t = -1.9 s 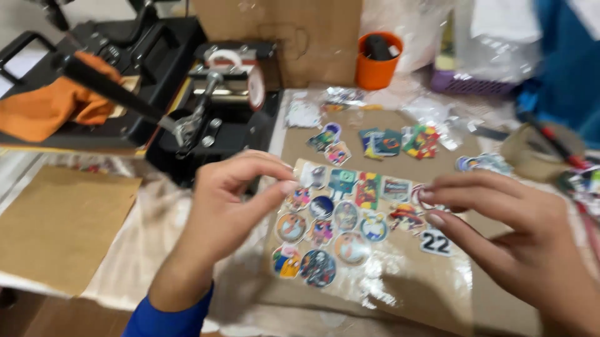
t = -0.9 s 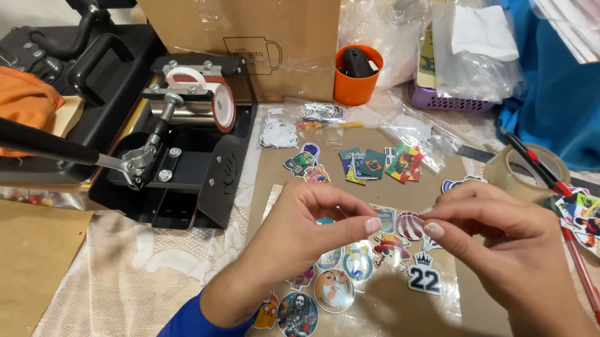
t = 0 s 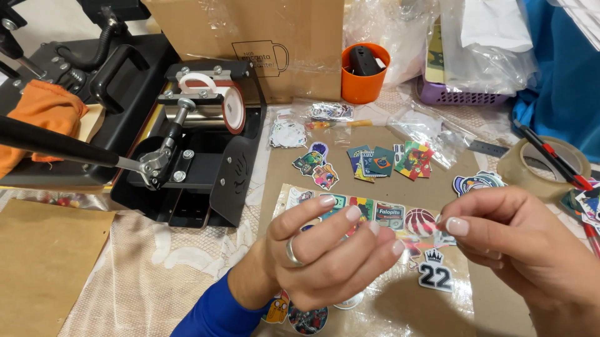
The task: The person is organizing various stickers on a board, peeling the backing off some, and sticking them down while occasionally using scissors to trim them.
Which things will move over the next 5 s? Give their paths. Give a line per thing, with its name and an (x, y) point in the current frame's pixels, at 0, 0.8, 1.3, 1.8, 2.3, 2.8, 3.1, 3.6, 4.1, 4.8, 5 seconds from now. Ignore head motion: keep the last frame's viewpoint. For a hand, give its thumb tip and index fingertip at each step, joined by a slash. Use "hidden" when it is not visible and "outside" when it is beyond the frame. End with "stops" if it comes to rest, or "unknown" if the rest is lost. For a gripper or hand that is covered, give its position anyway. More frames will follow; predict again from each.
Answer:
black-handled scissors: (538, 297) (538, 297) (538, 297) (538, 297) (538, 297) (538, 297) (551, 283) (572, 308) (436, 310) (443, 294) (437, 273)
strip of clear tape: (417, 227) (416, 232) (415, 231) (415, 233) (415, 228) (403, 212) (408, 213) (397, 210) (431, 258) (429, 252) hidden
left hand: (394, 235)/(398, 242) (391, 226)/(384, 176) (393, 235)/(398, 218) (389, 237)/(397, 223) (404, 251)/(405, 202) (392, 220)/(399, 211) (388, 231)/(399, 213) (383, 230)/(390, 209) (420, 257)/(428, 248) (419, 250)/(427, 244) (421, 256)/(417, 196)
right hand: (450, 225)/(439, 231) (437, 265)/(445, 223) (452, 244)/(440, 232) (464, 254)/(444, 235) (430, 237)/(427, 221) (531, 207)/(554, 134) (538, 279)/(549, 255) outside/(585, 335) (393, 335)/(413, 303) (402, 292)/(420, 292) (410, 277)/(424, 262)

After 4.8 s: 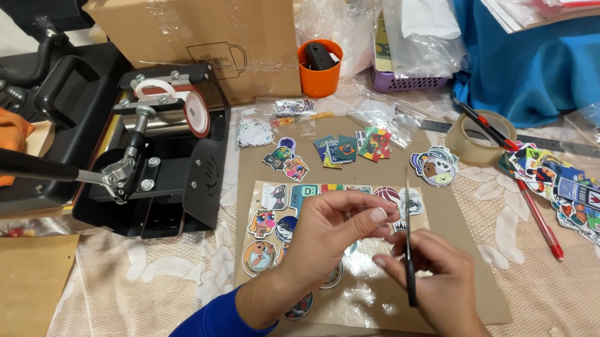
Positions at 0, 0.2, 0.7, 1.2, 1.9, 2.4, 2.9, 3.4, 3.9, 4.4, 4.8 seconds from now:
black-handled scissors: (409, 251) (402, 234) (432, 238) (497, 228) stops
round three-bears sticker: (438, 168) (438, 168) (438, 168) (438, 169) (454, 154) (430, 231) (431, 227) (431, 231) (405, 218) (381, 234) (377, 254)
left hand: (384, 214)/(390, 208) (385, 217)/(375, 165) (372, 205)/(358, 163) (325, 179)/(298, 128) (331, 195)/(321, 137) (381, 232)/(424, 231) (418, 259)/(429, 250) (378, 247)/(408, 218) (387, 216)/(349, 148) (378, 227)/(366, 161) (346, 235)/(349, 180)
right hand: (376, 259)/(392, 256) (382, 246)/(392, 229) (414, 247)/(429, 223) (449, 191)/(449, 174) (471, 148)/(472, 157) (465, 276)/(435, 249) (443, 265)/(431, 258) (444, 261)/(432, 259) (430, 221)/(425, 217) (393, 223)/(389, 215) (381, 238)/(378, 225)

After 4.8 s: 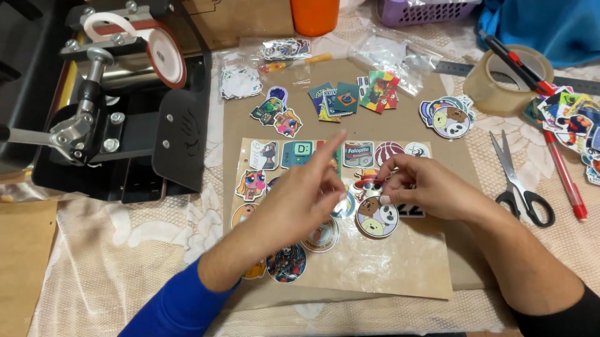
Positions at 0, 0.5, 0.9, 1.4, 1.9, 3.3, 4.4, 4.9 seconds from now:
black-handled scissors: (515, 184) (515, 184) (515, 184) (515, 184) (515, 184) (506, 189) (406, 273) (397, 255)
strip of clear tape: hidden hidden hidden (363, 193) (359, 193) (336, 201) (379, 232) (372, 218)
left hand: (342, 198)/(346, 133) (360, 237)/(375, 191) (365, 256)/(376, 196) (350, 229)/(370, 199) (346, 217)/(341, 166) (328, 206)/(338, 200) (371, 234)/(376, 223) (368, 229)/(367, 213)
right hand: (382, 199)/(380, 184) (377, 199)/(375, 185) (384, 211)/(385, 195) (382, 195)/(371, 186) (368, 198)/(368, 193) (527, 217)/(517, 189) (374, 301)/(396, 282) (388, 254)/(397, 242)

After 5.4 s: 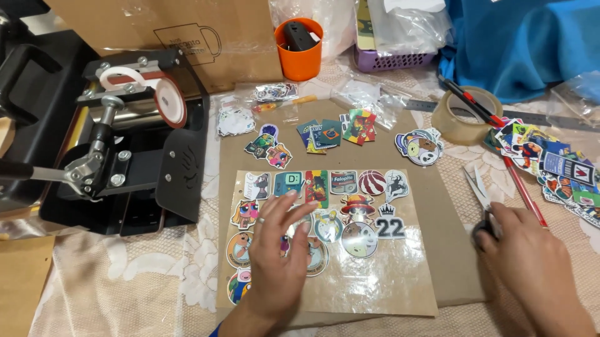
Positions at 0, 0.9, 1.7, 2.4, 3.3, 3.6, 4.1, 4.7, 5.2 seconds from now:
black-handled scissors: (485, 206) (471, 205) stops
round three-bears sticker: (424, 150) (435, 152) (422, 179) stops
Finn and Jake sticker: hidden hidden (437, 137) (345, 236) (342, 239) (339, 233) (341, 254) (372, 221) (401, 257)
left hand: (305, 226)/(294, 196) (304, 222)/(290, 192) (293, 216)/(276, 186) (340, 277)/(312, 271) (326, 251)/(338, 239) (328, 237)/(288, 188) (339, 246)/(322, 192) (325, 230)/(309, 189) (327, 231)/(312, 191)
right hand: (483, 238)/(493, 215) (446, 151)/(445, 143) (447, 139)/(454, 131) (394, 282)/(369, 251) (378, 266)/(361, 254) (352, 247)/(356, 241) (347, 243)/(343, 236) (391, 210)/(384, 188) (411, 248)/(405, 234)

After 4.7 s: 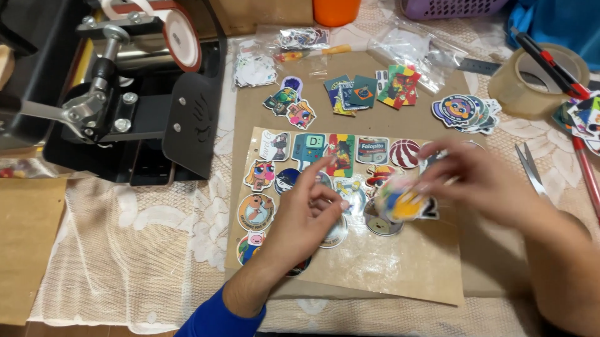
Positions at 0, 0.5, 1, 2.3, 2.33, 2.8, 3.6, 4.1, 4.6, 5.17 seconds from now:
Finn and Jake sticker: (401, 199) (429, 243) (421, 238) hidden hidden (421, 242) stops
round blue Powerpuff sticker: (457, 109) (457, 109) (457, 109) (457, 109) (457, 109) (457, 109) (443, 149) (387, 238) (387, 242) (383, 238)
strip of clear tape: hidden hidden hidden (373, 214) (372, 214) (361, 196) hidden hidden (388, 247) hidden
left hand: (348, 206)/(334, 157) (350, 207)/(337, 160) (353, 209)/(339, 161) (367, 222)/(367, 194) (368, 222)/(369, 200) (352, 210)/(360, 193) (354, 221)/(352, 194) (357, 244)/(376, 246) (363, 253)/(378, 249) (355, 234)/(340, 211)
right hand: (425, 189)/(420, 163) (441, 233)/(436, 216) (435, 229)/(435, 215) (387, 224)/(386, 221) (386, 225)/(384, 223) (471, 132)/(476, 96) (483, 138)/(502, 162) (434, 266)/(412, 246) (431, 266)/(412, 250) (415, 242)/(405, 237)

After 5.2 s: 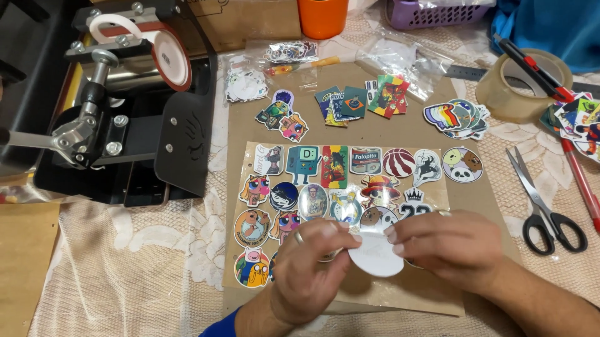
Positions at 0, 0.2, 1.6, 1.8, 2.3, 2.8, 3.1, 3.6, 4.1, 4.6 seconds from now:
round blue Powerpuff sticker: (377, 254) (368, 234) (357, 251) stops
strip of clear tape: hidden hidden hidden hidden hidden hidden hidden (52, 224) (325, 217) (386, 190)
left hand: (348, 251)/(332, 230) (354, 234)/(323, 179) (342, 244)/(327, 186) (341, 244)/(328, 186) (338, 243)/(328, 186) (209, 214)/(207, 210) (50, 213)/(44, 197) (58, 211)/(59, 210) (290, 222)/(290, 211) (372, 196)/(373, 189)
right hand: (409, 257)/(399, 251) (395, 240)/(387, 218) (369, 242)/(365, 223) (366, 248)/(366, 227) (362, 254)/(368, 237) (359, 237)/(374, 227) (358, 239)/(372, 230) (356, 238)/(374, 231) (367, 215)/(367, 208) (400, 191)/(393, 181)

